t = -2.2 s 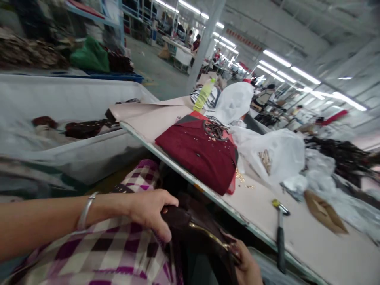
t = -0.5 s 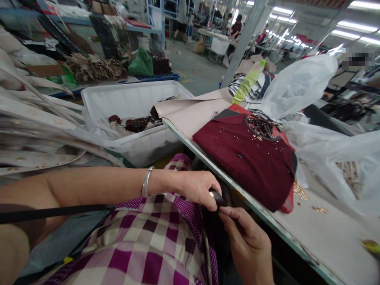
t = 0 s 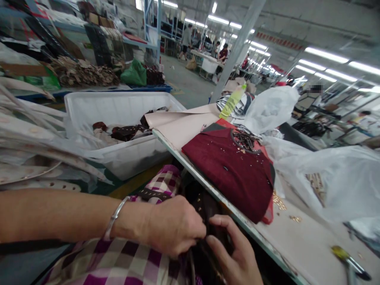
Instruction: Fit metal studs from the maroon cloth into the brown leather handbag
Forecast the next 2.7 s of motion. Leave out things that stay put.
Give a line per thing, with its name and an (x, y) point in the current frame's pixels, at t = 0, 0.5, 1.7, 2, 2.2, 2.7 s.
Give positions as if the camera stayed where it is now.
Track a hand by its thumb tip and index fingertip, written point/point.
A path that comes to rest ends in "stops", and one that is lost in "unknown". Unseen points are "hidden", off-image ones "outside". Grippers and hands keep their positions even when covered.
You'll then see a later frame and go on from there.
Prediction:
brown leather handbag: (211, 222) (212, 241) hidden hidden (227, 225) (208, 230)
left hand: (191, 246)/(190, 242) (188, 270)/(197, 265) unknown
right hand: (212, 233)/(211, 225) (207, 252)/(207, 253) (246, 155)/(245, 153) (244, 150)/(242, 151) (244, 160)/(243, 163) (209, 230)/(208, 235)

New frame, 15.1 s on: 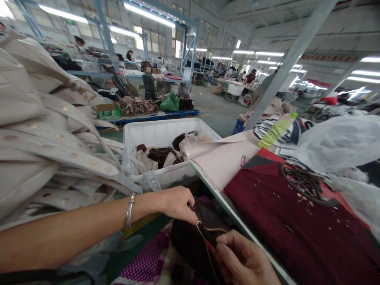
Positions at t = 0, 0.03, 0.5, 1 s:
brown leather handbag: (199, 241) (199, 241) (198, 239) (214, 240)
right hand: (217, 240)/(216, 253) (217, 240)/(216, 253) (216, 242)/(213, 254) (239, 257)/(235, 247)

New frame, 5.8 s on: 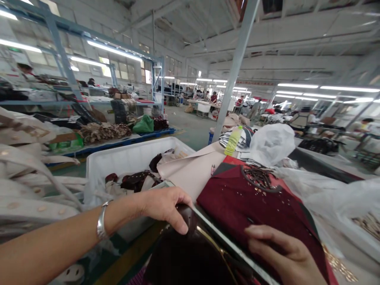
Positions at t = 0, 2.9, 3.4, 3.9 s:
brown leather handbag: (193, 257) hidden hidden outside

